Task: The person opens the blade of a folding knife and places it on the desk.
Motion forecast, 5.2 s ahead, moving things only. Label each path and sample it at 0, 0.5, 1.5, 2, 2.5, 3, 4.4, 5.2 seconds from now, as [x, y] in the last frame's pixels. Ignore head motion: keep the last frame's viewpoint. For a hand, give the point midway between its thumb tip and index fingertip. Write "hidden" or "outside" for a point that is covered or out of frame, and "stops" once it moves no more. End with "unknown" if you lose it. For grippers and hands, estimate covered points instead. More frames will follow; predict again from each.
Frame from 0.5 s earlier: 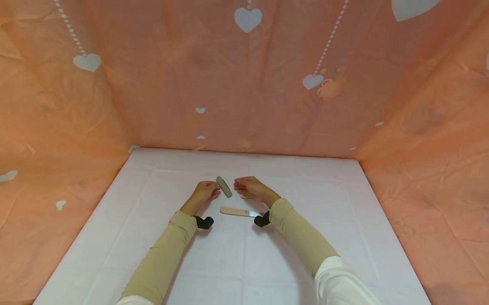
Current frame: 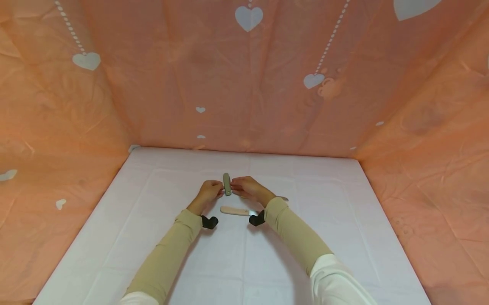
green folding knife: [227, 184] [226, 183] [248, 186] [251, 188] [250, 191] [249, 194] [250, 197] [250, 200]
left hand: [220, 185] [222, 184] [245, 186] [248, 187] [246, 189] stops
right hand: [229, 182] [227, 183] [248, 183] [251, 186] [252, 185] [251, 188] [255, 190] [260, 191]

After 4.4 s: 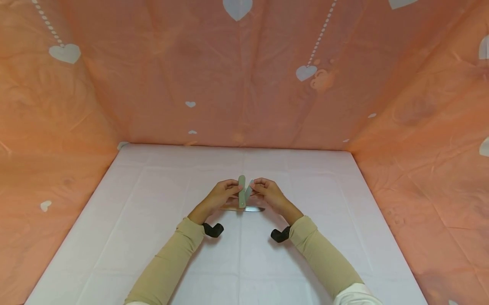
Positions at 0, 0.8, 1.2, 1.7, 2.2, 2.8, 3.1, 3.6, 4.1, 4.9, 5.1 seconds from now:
green folding knife: [243, 193] [243, 196] [241, 195] [240, 193] [240, 188] [241, 185] [242, 184] [243, 183] [243, 181] [244, 176] [245, 173]
left hand: [240, 187] [238, 187] [236, 187] [232, 185] [230, 182] [229, 180] [228, 180] [228, 180] [226, 180] [229, 175] [230, 172]
right hand: [248, 186] [253, 187] [255, 188] [258, 186] [260, 184] [262, 183] [262, 183] [263, 182] [262, 183] [264, 179] [265, 176]

